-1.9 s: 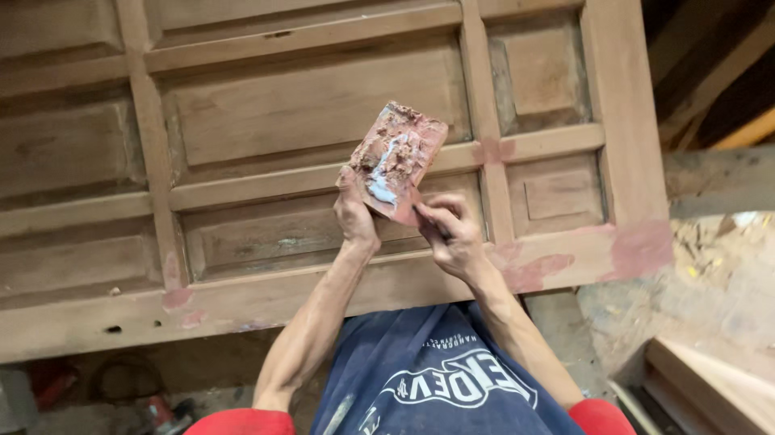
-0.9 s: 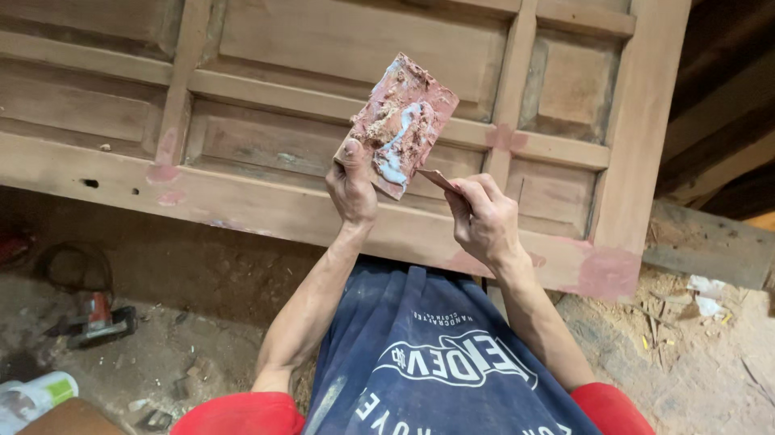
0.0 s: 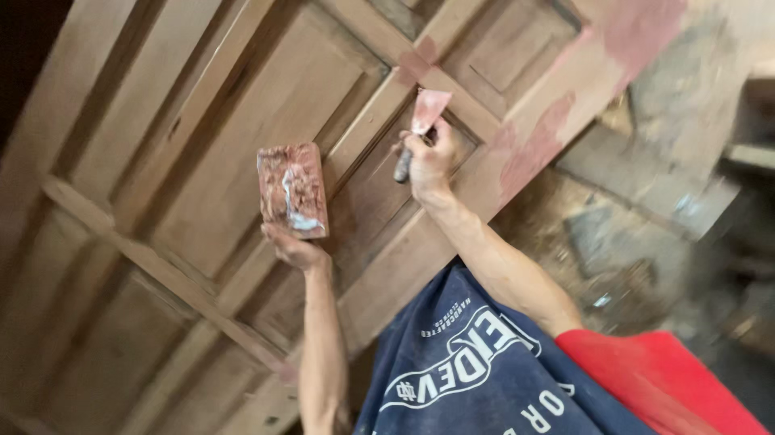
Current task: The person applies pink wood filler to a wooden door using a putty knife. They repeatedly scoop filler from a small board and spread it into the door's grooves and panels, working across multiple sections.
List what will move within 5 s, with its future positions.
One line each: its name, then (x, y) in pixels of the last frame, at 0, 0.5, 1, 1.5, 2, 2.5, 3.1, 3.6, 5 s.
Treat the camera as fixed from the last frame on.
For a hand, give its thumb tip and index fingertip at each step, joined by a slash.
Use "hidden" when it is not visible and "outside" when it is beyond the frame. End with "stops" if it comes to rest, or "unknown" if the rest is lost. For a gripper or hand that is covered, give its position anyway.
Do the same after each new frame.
small board with pink filler: (292, 190) (296, 197) (300, 201) (299, 202) (302, 206) (311, 200) (305, 179) (313, 180) (311, 185)
putty knife: (419, 132) (399, 113) (412, 141) (385, 107) (400, 139) (412, 128) (453, 99) (440, 76) (474, 75)
left hand: (267, 229)/(273, 208) (268, 238)/(271, 212) (274, 240)/(278, 213) (272, 244)/(275, 216) (276, 245)/(278, 218) (284, 239)/(289, 213) (280, 219)/(285, 198) (291, 219)/(309, 210) (283, 225)/(292, 200)
right hand: (409, 135)/(420, 117) (386, 108)/(408, 101) (409, 140)/(407, 129) (381, 106)/(417, 90) (405, 151)/(411, 115) (404, 132)/(419, 100) (462, 117)/(454, 97) (446, 94)/(430, 64) (473, 86)/(457, 69)

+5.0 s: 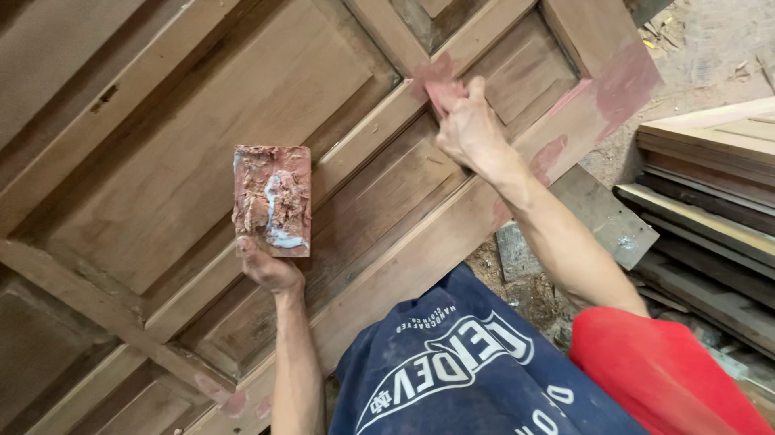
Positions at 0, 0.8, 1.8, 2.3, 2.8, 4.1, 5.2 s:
small board with pink filler: (272, 199) (266, 207) (302, 211) (299, 208) (298, 206) (310, 185) (306, 185)
putty knife: (453, 109) (481, 147) (453, 106) (450, 107) (454, 104) (337, 212) (392, 151)
left hand: (238, 243)/(247, 213) (230, 249)/(235, 219) (260, 242)/(267, 212) (259, 242)/(265, 214) (257, 239)/(266, 212) (271, 219)/(291, 203) (271, 220)/(299, 209)
right hand: (451, 120)/(437, 100) (465, 138)/(464, 124) (448, 95)/(453, 90) (444, 98)/(450, 95) (449, 94)/(455, 91) (355, 216)/(331, 211) (397, 157)/(382, 146)

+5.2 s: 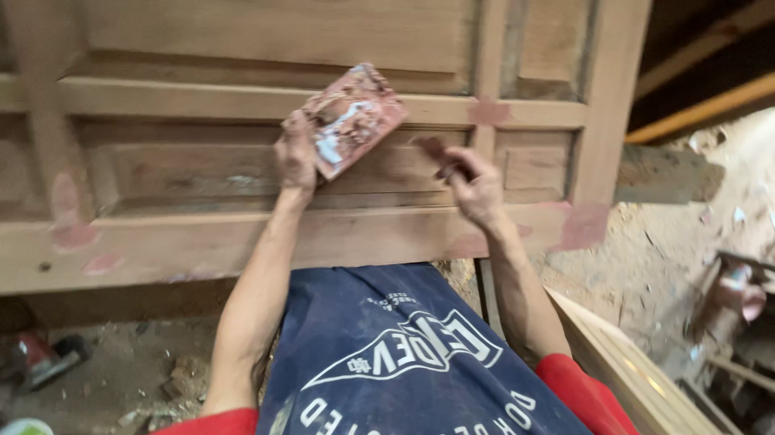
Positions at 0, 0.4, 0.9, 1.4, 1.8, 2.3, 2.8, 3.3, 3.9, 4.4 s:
small board with pink filler: (348, 120) (346, 119) (344, 120) (347, 117) (359, 105) (382, 120) (309, 174) (269, 181) (258, 166) (224, 143)
putty knife: (447, 162) (504, 137) (498, 131) (492, 140) (489, 158) (435, 197) (361, 213) (349, 233) (305, 229) (365, 181)
left hand: (291, 115)/(313, 131) (293, 112)/(309, 139) (290, 116)/(308, 139) (296, 113)/(314, 120) (316, 110)/(326, 116) (341, 132)/(354, 127) (265, 198)/(281, 185) (209, 200)/(227, 187) (194, 181)/(217, 163) (162, 172)/(182, 144)
right hand: (445, 169)/(444, 151) (514, 153)/(507, 130) (505, 151)/(495, 135) (497, 152)/(491, 134) (496, 164)/(489, 158) (432, 206)/(443, 184) (360, 226)/(364, 205) (342, 249)/(349, 230) (314, 235)/(307, 221) (364, 191)/(367, 170)

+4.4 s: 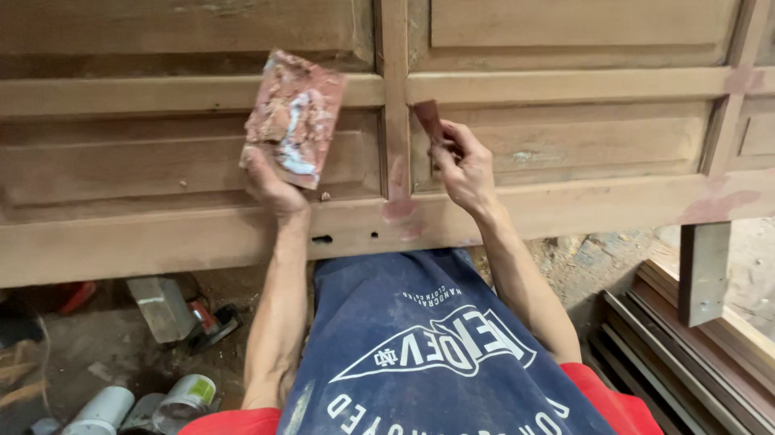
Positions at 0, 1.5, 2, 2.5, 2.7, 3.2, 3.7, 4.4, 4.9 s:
small board with pink filler: (295, 118) (308, 121) (316, 120) (297, 93) (306, 104) (277, 106) (281, 103) stops
putty knife: (436, 137) (410, 115) (356, 162) (398, 156) (380, 160) (424, 111) (419, 92) (401, 118) (409, 115)
left hand: (248, 154)/(258, 125) (264, 157)/(279, 135) (259, 154)/(280, 126) (237, 130)/(256, 104) (252, 136)/(270, 113) (229, 141)/(240, 118) (230, 137)/(247, 115) stops
right hand: (437, 147)/(437, 124) (431, 134)/(415, 116) (356, 172)/(352, 152) (396, 160)/(395, 148) (379, 162)/(375, 151) (420, 119)/(423, 101) (429, 103)/(419, 85) (409, 122)/(403, 67) (421, 121)/(410, 70)

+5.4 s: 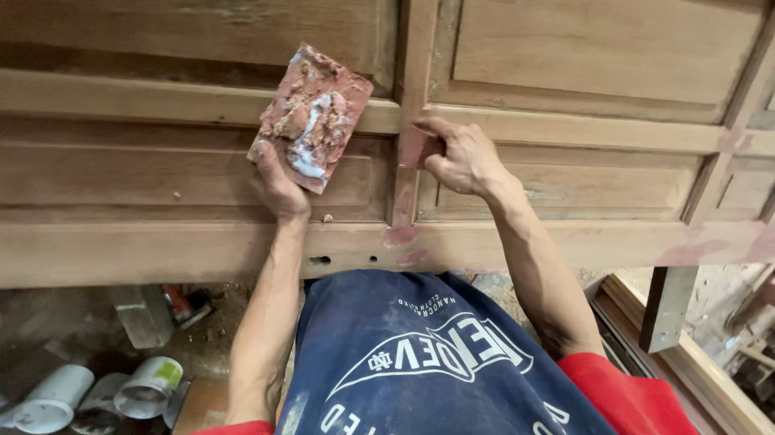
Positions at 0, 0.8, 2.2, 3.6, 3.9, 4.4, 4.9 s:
small board with pink filler: (311, 117) (322, 113) (342, 119) (355, 116) (355, 108) (345, 112) (331, 106)
putty knife: (434, 150) (431, 196) (459, 136) (486, 117) (498, 128) (436, 130) (426, 132)
left hand: (259, 148)/(271, 124) (275, 145)/(289, 124) (305, 143)/(329, 134) (311, 138)/(325, 122) (310, 136)/(321, 119) (298, 137)/(312, 117) (285, 130)/(294, 108)
right hand: (428, 158)/(408, 108) (433, 199)/(419, 173) (477, 137)/(444, 143) (447, 150)/(431, 122) (453, 155)/(445, 123) (456, 144)/(431, 107) (432, 147)/(415, 135)

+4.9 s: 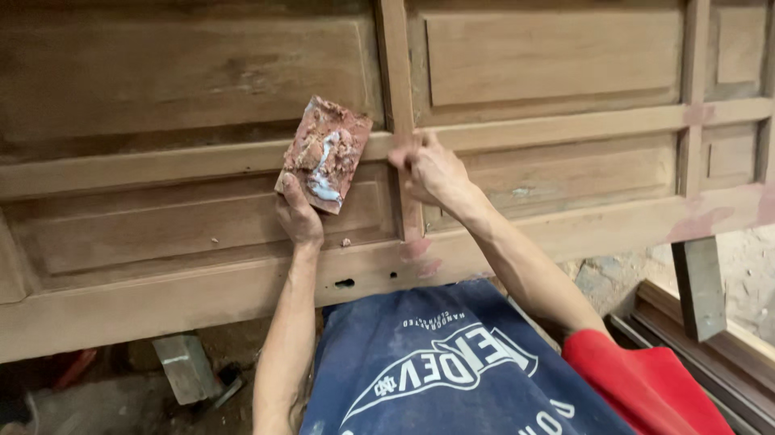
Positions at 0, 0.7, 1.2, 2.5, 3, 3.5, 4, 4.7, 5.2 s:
small board with pink filler: (325, 153) (328, 148) (347, 147) (359, 143) (340, 166) (337, 179) (340, 187) (338, 183) (339, 176)
putty knife: (409, 162) (367, 173) (457, 141) (449, 166) (453, 221) (443, 216) (453, 216) (468, 232) (469, 228)
left hand: (289, 177)/(295, 161) (290, 174)/(302, 165) (310, 170)/(323, 166) (324, 168)/(333, 156) (306, 196)/(310, 180) (306, 209)/(308, 198) (310, 214)/(315, 201) (304, 212)/(309, 198) (304, 203)/(305, 186)
right hand: (417, 174)/(401, 166) (370, 186)/(363, 177) (468, 153)/(458, 141) (446, 171)/(437, 168) (452, 236)/(448, 221) (437, 222)/(432, 216) (452, 226)/(422, 199) (470, 227)/(456, 189) (460, 216)/(457, 193)

